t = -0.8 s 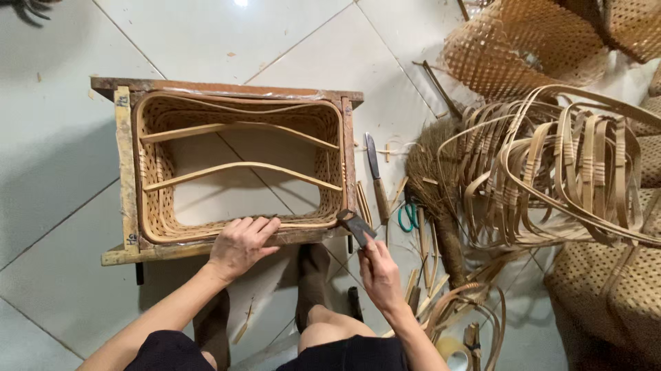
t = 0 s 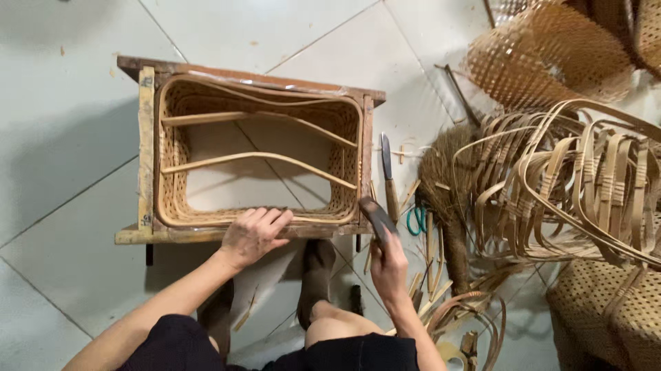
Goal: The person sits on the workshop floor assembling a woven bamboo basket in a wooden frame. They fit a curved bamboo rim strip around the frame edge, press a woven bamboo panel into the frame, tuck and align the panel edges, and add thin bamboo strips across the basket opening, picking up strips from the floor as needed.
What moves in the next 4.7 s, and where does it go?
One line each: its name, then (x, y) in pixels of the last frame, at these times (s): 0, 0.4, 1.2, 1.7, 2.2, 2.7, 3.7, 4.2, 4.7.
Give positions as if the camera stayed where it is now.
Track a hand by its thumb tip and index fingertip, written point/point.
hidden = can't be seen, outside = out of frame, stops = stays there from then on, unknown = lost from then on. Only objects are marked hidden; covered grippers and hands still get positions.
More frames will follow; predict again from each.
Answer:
claw hammer: (381, 229) (379, 189) (358, 93) (159, 48) (121, 78) (384, 161) (386, 232) stops
short thin bamboo strip: hidden hidden hidden hidden hidden hidden (378, 196) (398, 212) (325, 189)
left hand: (283, 244)/(288, 214) (285, 242)/(288, 211) (289, 240)/(290, 209) (296, 235)/(296, 204) (299, 234)/(295, 206) (289, 243)/(293, 209) (293, 262)/(289, 234) stops
right hand: (381, 243)/(387, 231) (380, 211)/(386, 185) (377, 124)/(386, 92) (239, 88)/(213, 46) (207, 111)/(179, 78) (406, 183)/(420, 168) (372, 193)/(382, 186) (435, 137)/(424, 133) (339, 122)/(331, 127)

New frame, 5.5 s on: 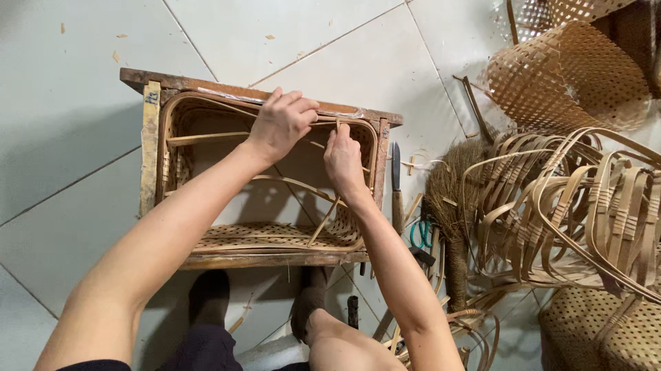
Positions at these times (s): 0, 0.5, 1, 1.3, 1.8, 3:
short thin bamboo strip: (336, 201) (368, 196) (390, 162) (377, 139) (345, 201) (331, 199)
left hand: (308, 121)/(310, 118) (306, 130)/(302, 123) (305, 126)/(300, 126) (305, 126)/(301, 120) (295, 268)/(295, 238) (290, 272)/(287, 252)
right hand: (331, 130)/(337, 135) (355, 129)/(358, 124) (368, 131)/(368, 128) (364, 122)/(370, 121) (367, 130)/(353, 129) (350, 133)/(340, 138)

